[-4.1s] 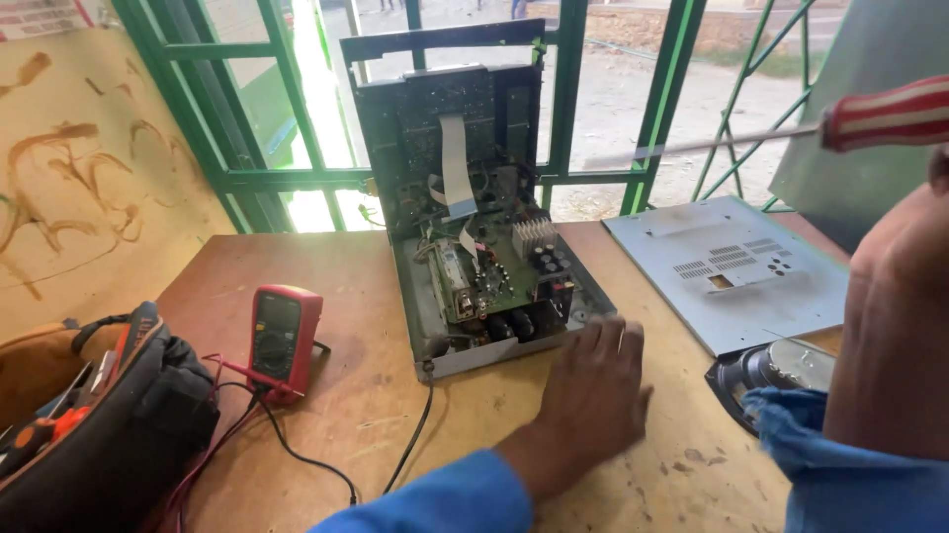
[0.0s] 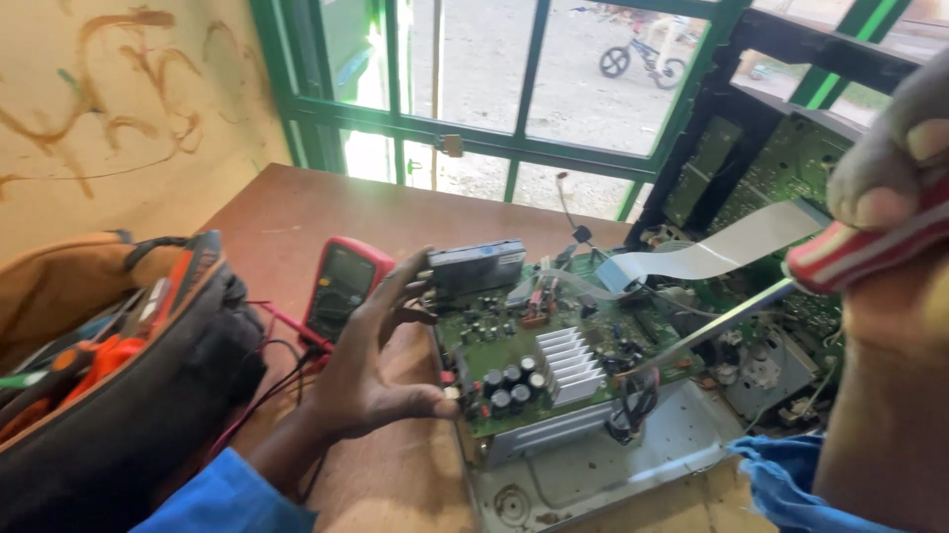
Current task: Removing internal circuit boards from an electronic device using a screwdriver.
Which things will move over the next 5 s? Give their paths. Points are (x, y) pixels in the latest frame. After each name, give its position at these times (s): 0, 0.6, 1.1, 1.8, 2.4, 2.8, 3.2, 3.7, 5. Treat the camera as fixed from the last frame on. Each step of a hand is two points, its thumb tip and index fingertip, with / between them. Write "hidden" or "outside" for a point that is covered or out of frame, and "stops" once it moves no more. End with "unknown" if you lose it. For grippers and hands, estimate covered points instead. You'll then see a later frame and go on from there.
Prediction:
stars-and-stripes screwdriver: hidden (754, 270) (754, 279) (813, 255) (726, 236) (716, 248) (712, 239) (696, 219) (707, 222)
opened electronic device chassis: (682, 326) (660, 325) (660, 315) (688, 360) stops
left hand: (452, 406)/(430, 248) (451, 407)/(429, 244) (449, 406)/(426, 245) (601, 342)/(597, 258) (670, 317)/(652, 337) (691, 336)/(638, 335) (673, 312)/(679, 322) (659, 300)/(691, 301) (688, 310)/(655, 296)

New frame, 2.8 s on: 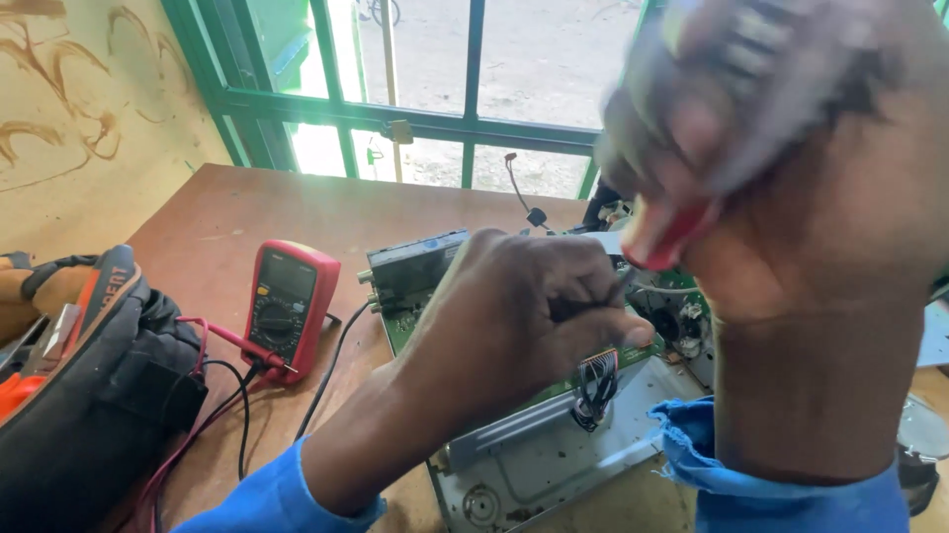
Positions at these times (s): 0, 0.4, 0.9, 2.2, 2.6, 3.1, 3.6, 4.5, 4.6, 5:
stars-and-stripes screwdriver: (660, 237) (656, 227) (637, 207) (649, 209) (634, 207) (479, 101) (519, 130) (478, 149) (480, 149) (503, 154)
left hand: (646, 328)/(590, 332) (624, 305)/(630, 316) (609, 293)/(643, 292) (640, 302)/(605, 289) (622, 297)/(615, 305) (590, 209)/(581, 204) (644, 232)/(638, 242) (568, 201)/(584, 220) (566, 198)/(581, 222) (567, 206)/(582, 229)
right hand: outside/(707, 41) outside/(694, 24) outside/(666, 7) (841, 17)/(661, 55) (647, 40)/outside (595, 372)/(583, 286) (788, 372)/(786, 381) (603, 421)/(631, 369) (562, 413)/(580, 354) (584, 375)/(580, 356)

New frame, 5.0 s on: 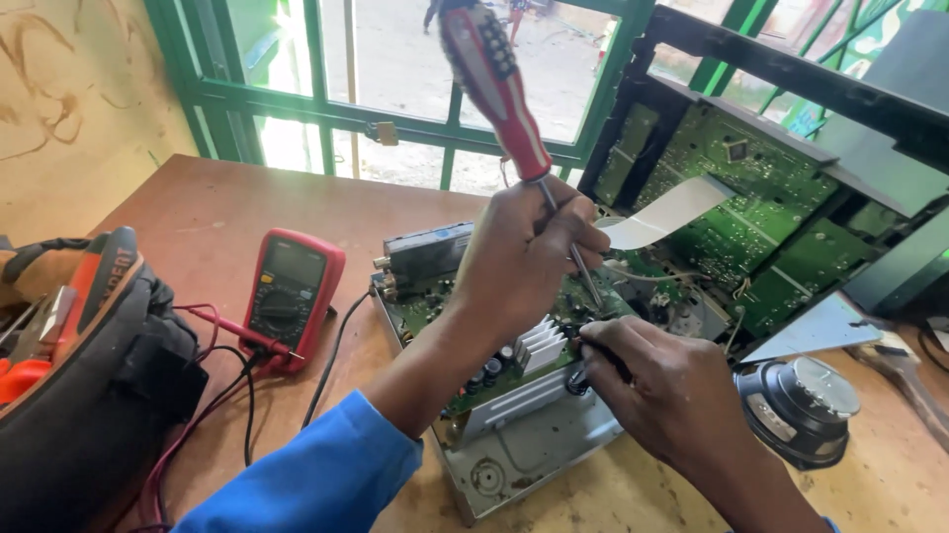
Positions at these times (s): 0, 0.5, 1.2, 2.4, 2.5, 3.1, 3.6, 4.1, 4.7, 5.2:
stars-and-stripes screwdriver: (528, 155) (526, 173) (399, 142) (370, 142) (337, 120) (261, 71) (271, 65) (224, 12) (371, 51) (382, 58)
wide white ribbon cable: (660, 216) (660, 216) (653, 218) (699, 200) stops
narrow white ribbon cable: hidden hidden hidden (529, 217) (525, 218) (465, 252) (528, 229) (582, 209) (645, 172) (640, 218)
left hand: (584, 202)/(595, 223) (575, 224)/(582, 244) (498, 145)/(513, 144) (473, 124)/(493, 128) (452, 103)/(474, 107) (392, 45)/(419, 44) (385, 36)/(425, 39) outside/(389, 4) (475, 68)/(504, 88) (483, 77)/(506, 98)
right hand: (588, 353)/(582, 337) (605, 330)/(608, 326) (603, 277)/(594, 232) (560, 194)/(562, 198) (564, 188)/(567, 190) (475, 279)/(441, 278) (495, 262)/(474, 287) (597, 145)/(596, 147) (599, 241)/(586, 225) (626, 299)/(605, 291)

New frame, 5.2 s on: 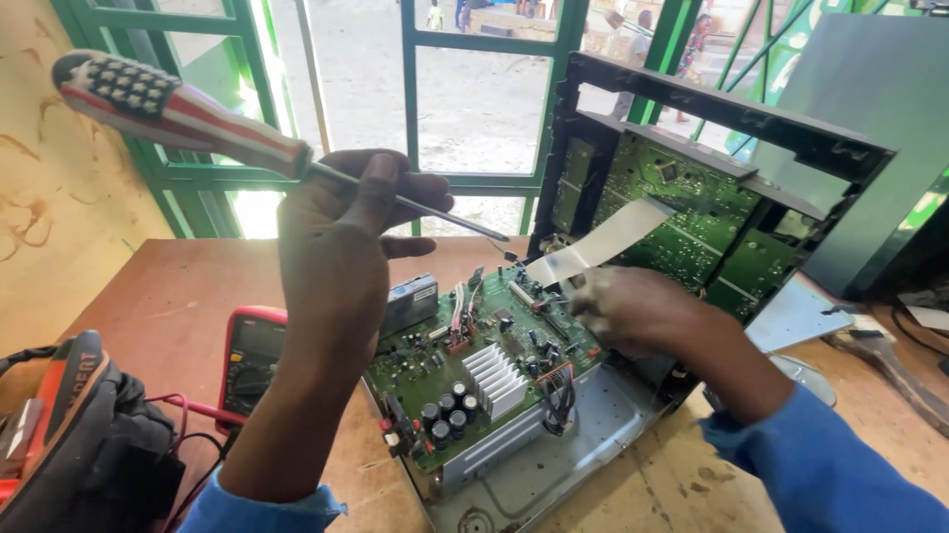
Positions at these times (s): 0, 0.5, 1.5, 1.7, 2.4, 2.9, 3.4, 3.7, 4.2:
stars-and-stripes screwdriver: (285, 155) (352, 148) (440, 181) (442, 181) (443, 156) (443, 167) (436, 169) (423, 175) (442, 170)
narrow white ribbon cable: (575, 250) (566, 322) hidden hidden hidden hidden hidden hidden hidden
left hand: (384, 157)/(412, 170) (425, 194)/(441, 214) (444, 232)/(450, 256) (449, 236)/(452, 255) (433, 244)/(447, 258) (436, 235)/(454, 242) (433, 239)/(446, 253) (434, 242)/(452, 247) (441, 237)/(449, 241)
right hand: (585, 324)/(567, 318) (591, 276)/(582, 269) (469, 75)/(412, 129) (453, 64)/(415, 124) (431, 9)/(417, 42) (448, 29)/(433, 73) (442, 48)/(413, 83) (437, 59)/(406, 90) (465, 43)/(417, 82)

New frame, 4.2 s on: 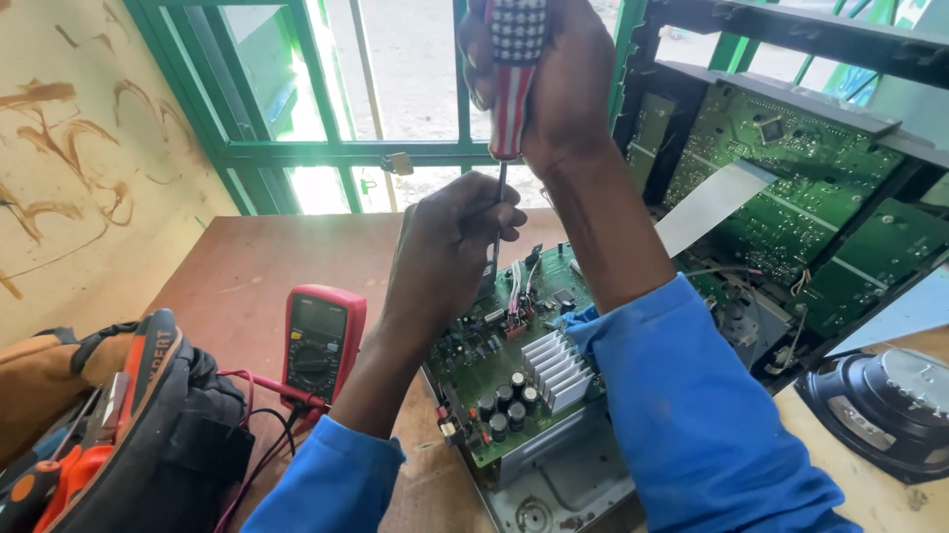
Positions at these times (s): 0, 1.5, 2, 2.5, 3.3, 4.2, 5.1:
stars-and-stripes screwdriver: (507, 133) (510, 143) (496, 111) (503, 114) (335, 77) (340, 61) (440, 114)
left hand: (504, 209)/(512, 213) (520, 209)/(505, 206) (528, 205)/(488, 222) (511, 205)/(508, 205) (430, 127)/(425, 139) (444, 133)/(443, 146) (511, 184)/(511, 196)
right hand: outside/(481, 28) (505, 80)/(508, 120) (442, 112)/(488, 120) (439, 118)/(458, 130) (491, 256)/(479, 239) (671, 273)/(714, 333) (886, 360)/(924, 385)

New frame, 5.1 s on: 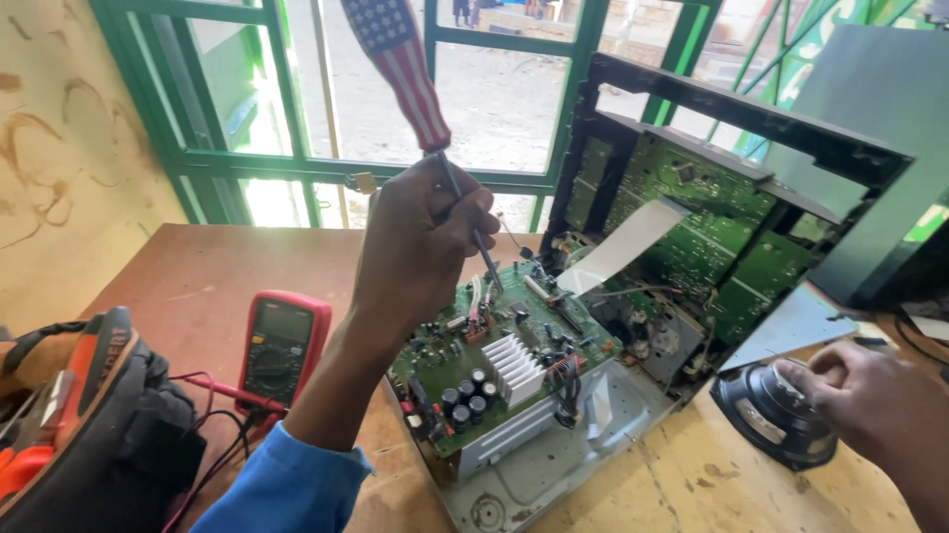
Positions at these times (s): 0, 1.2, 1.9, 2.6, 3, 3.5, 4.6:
stars-and-stripes screwdriver: (429, 127) (308, 79) (359, 130) (357, 153) (362, 153) (385, 153) (385, 158)
green circuit board with heatsink: (497, 352) (535, 329) (497, 349) stops
left hand: (486, 192)/(486, 202) (394, 139)/(397, 147) (424, 170)/(432, 177) (416, 188)/(424, 188) (419, 188)/(427, 192) (436, 196)/(438, 207) (436, 200)/(439, 208)
right hand: (784, 362)/(813, 383) (538, 340)/(538, 336) (482, 314)/(455, 311) (482, 298)/(452, 304) (460, 334)/(458, 328) (464, 325)/(469, 330) (483, 313)/(471, 315)

